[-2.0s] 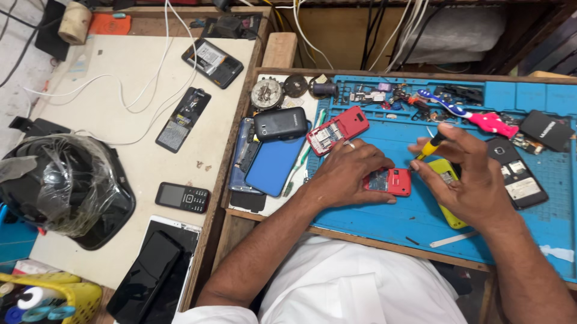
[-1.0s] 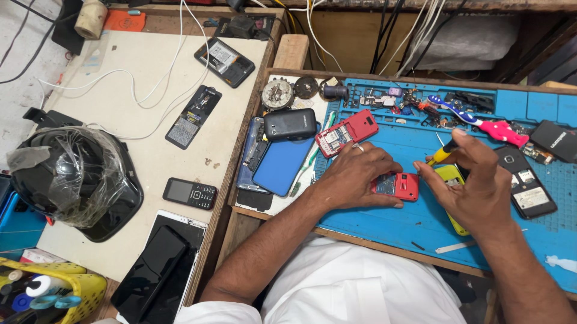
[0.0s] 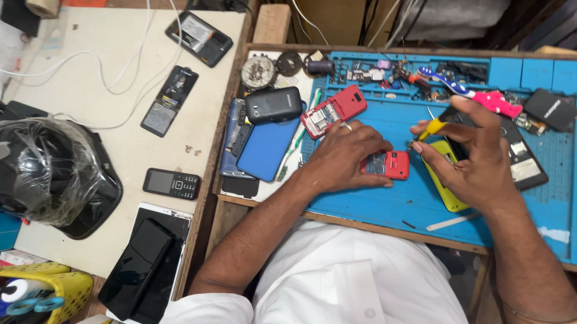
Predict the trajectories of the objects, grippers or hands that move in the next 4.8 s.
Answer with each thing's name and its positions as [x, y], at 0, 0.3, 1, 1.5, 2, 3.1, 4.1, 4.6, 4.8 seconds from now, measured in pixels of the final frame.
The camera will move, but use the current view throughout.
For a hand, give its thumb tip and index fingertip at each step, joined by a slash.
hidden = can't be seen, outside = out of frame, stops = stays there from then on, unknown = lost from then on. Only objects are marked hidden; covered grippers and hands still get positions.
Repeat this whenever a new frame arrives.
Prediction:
yellow and black precision screwdriver: [435, 127] [429, 131] [465, 120] [455, 126] [425, 139] [425, 141] [448, 125] [447, 126] [451, 122]
red phone with open back: [376, 163] [376, 162] [376, 165] [378, 164] [390, 162] [387, 159] [383, 164] [383, 163] [383, 159]
left hand: [388, 187]/[388, 150] [388, 187]/[388, 149] [389, 190]/[391, 152] [360, 191]/[372, 146] [372, 188]/[380, 144] [380, 186]/[372, 157] [383, 169]/[381, 160] [383, 168]/[381, 159] [383, 165]/[380, 149]
right hand: [419, 151]/[456, 107] [408, 146]/[450, 115] [435, 140]/[501, 93] [428, 144]/[490, 102] [402, 158]/[452, 113] [405, 158]/[455, 118] [421, 145]/[478, 98] [420, 143]/[482, 102] [423, 138]/[490, 97]

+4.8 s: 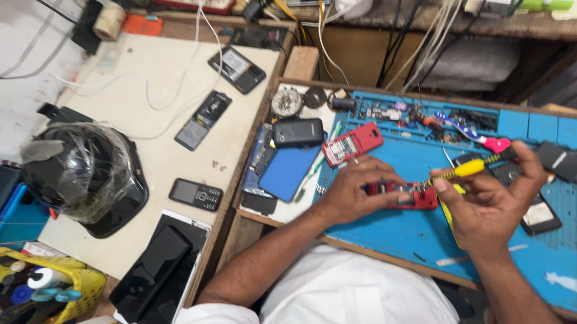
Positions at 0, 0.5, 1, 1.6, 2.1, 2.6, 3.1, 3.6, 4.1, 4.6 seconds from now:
yellow and black precision screwdriver: [469, 168] [451, 178] [427, 190] [423, 188] [414, 191] stops
left hand: [402, 200]/[400, 185] [384, 218]/[393, 177] [382, 214]/[388, 180] [382, 214]/[389, 178] [379, 217]/[381, 181] [379, 223]/[377, 186] [379, 222]/[377, 185] [379, 219]/[379, 182] [379, 221]/[376, 185] [377, 223]/[374, 187]
right hand: [442, 180]/[506, 150] [435, 191]/[481, 157] [414, 201]/[447, 172] [412, 198]/[443, 172] [403, 202]/[431, 179] [400, 203]/[425, 182] [402, 206]/[431, 173] [403, 203]/[431, 175] [398, 201]/[422, 181] [399, 199]/[427, 174]

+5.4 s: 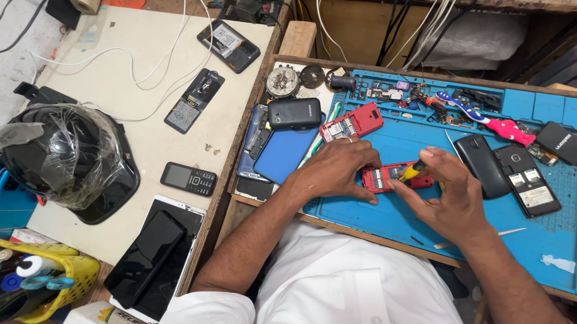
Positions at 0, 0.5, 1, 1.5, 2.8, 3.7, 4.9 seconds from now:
yellow and black precision screwdriver: [411, 172] [400, 178] [395, 176] stops
red phone with open back: [398, 176] [396, 188] [393, 186] stops
left hand: [373, 206]/[374, 168] [365, 199]/[385, 170] [368, 192]/[385, 165] [365, 196]/[381, 169] [362, 200]/[379, 171] stops
right hand: [396, 184]/[431, 155] [390, 197]/[411, 164] [385, 198]/[404, 164] [383, 195]/[398, 167] [376, 194]/[401, 171] stops

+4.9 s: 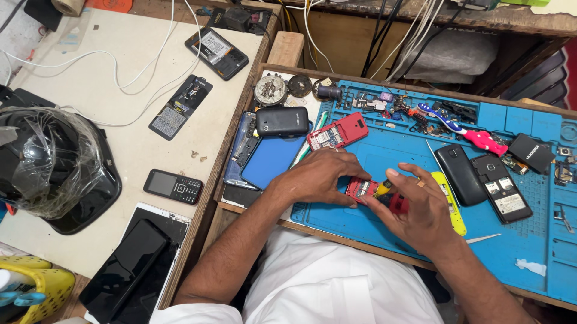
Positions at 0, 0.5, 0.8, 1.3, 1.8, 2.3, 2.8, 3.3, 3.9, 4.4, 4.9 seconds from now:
yellow and black precision screwdriver: [383, 188] [388, 186] [383, 190] [383, 190] [382, 191] [384, 192] [420, 174] [446, 162] [450, 158] [453, 158] [435, 161]
red phone with open back: [377, 195] [379, 196] [379, 196] [378, 197] [379, 198] [381, 198] [386, 192] [386, 195] [386, 202] [387, 209] [387, 207]
left hand: [351, 208]/[368, 178] [352, 208]/[368, 178] [352, 208]/[368, 178] [352, 208]/[368, 179] [352, 209]/[368, 179] [352, 211]/[368, 180] [359, 210]/[371, 176] [358, 213]/[373, 178] [358, 222]/[374, 186] [356, 215]/[379, 188] [372, 212]/[377, 184]
right hand: [366, 202]/[391, 177] [371, 196]/[399, 169] [371, 203]/[390, 178] [369, 201]/[390, 181] [371, 207]/[387, 183] [373, 206]/[392, 180] [393, 187]/[441, 158] [421, 173]/[478, 141] [428, 169]/[480, 136] [431, 166]/[485, 136] [424, 170]/[469, 137]

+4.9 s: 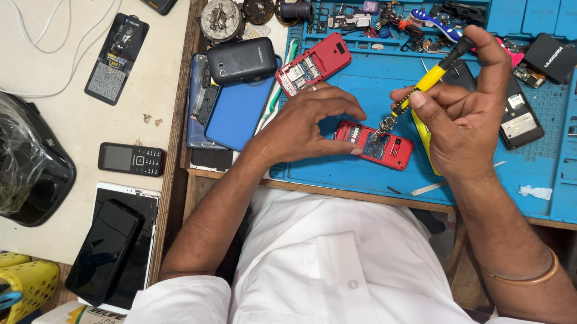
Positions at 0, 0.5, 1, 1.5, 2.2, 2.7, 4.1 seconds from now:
yellow and black precision screwdriver: [430, 79] [427, 87] [429, 87] [430, 89] [445, 80] [432, 88] [436, 85]
left hand: [355, 155]/[359, 121] [374, 146]/[374, 118] [377, 145]/[377, 122] [368, 129]/[374, 124] [359, 117]/[368, 115] [371, 131]/[377, 122] [375, 120]/[375, 117]
right hand: [417, 95]/[476, 38] [410, 103]/[472, 52] [409, 103]/[470, 55] [408, 105]/[474, 58] [417, 93]/[484, 46] [410, 101]/[476, 54] [414, 100]/[490, 57]

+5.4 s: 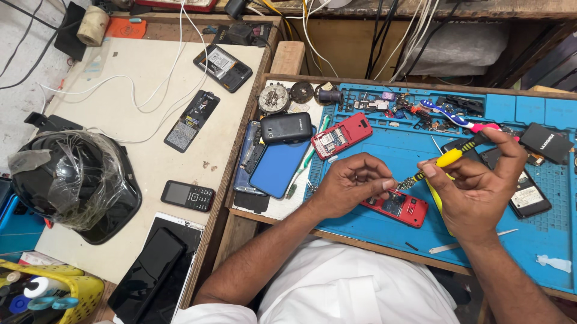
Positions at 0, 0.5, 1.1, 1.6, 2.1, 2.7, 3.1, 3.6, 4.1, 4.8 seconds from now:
yellow and black precision screwdriver: [448, 158] [457, 155] [460, 156] [462, 157] [453, 154] [453, 154] [452, 155] [469, 145] [460, 145] [448, 156]
left hand: [386, 184]/[387, 178] [387, 187]/[388, 179] [386, 187]/[387, 180] [387, 187]/[387, 180] [382, 181]/[380, 175] [383, 182]/[382, 176] [384, 183]/[384, 178] [379, 174]/[380, 168] [387, 180]/[393, 177] [388, 184]/[391, 182]
right hand: [428, 165]/[481, 138] [437, 162]/[492, 139] [438, 162]/[497, 139] [441, 163]/[499, 142] [431, 166]/[488, 138] [429, 166]/[491, 137] [431, 165]/[492, 137] [446, 160]/[508, 132] [439, 155]/[500, 127] [429, 168]/[488, 139]

